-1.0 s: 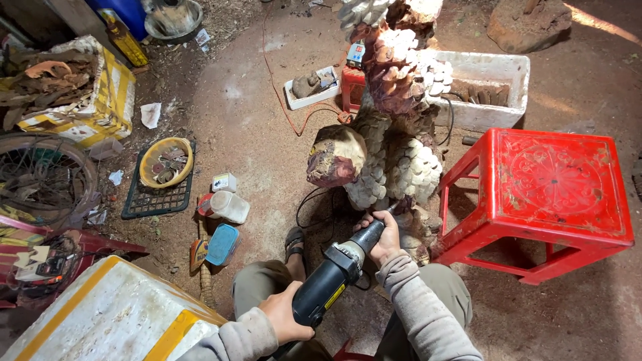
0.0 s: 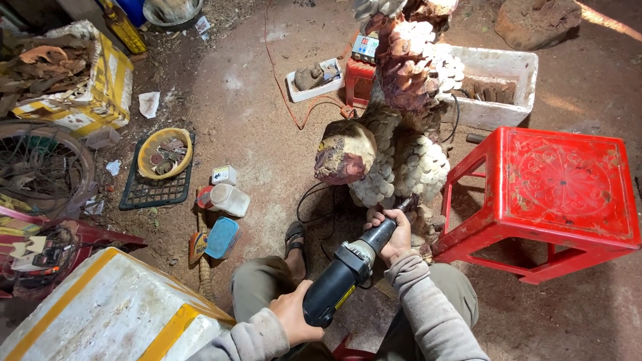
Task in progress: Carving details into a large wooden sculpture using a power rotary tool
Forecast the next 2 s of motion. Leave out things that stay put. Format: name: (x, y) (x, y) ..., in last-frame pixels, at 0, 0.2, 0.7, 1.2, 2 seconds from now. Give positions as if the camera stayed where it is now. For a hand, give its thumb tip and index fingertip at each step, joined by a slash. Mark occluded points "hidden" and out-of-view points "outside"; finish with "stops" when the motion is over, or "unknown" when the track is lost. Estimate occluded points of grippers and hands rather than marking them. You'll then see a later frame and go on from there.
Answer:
black power rotary grinder: (351, 263) (351, 263) (346, 265) (364, 276) (379, 275)
left hand: (318, 332)/(314, 290) (318, 332)/(313, 289) (315, 334)/(310, 290) (352, 343)/(343, 303) (376, 336)/(366, 303)
right hand: (388, 211)/(386, 214) (389, 210)/(387, 211) (383, 211)/(381, 216) (377, 225)/(377, 225) (386, 225)/(386, 223)

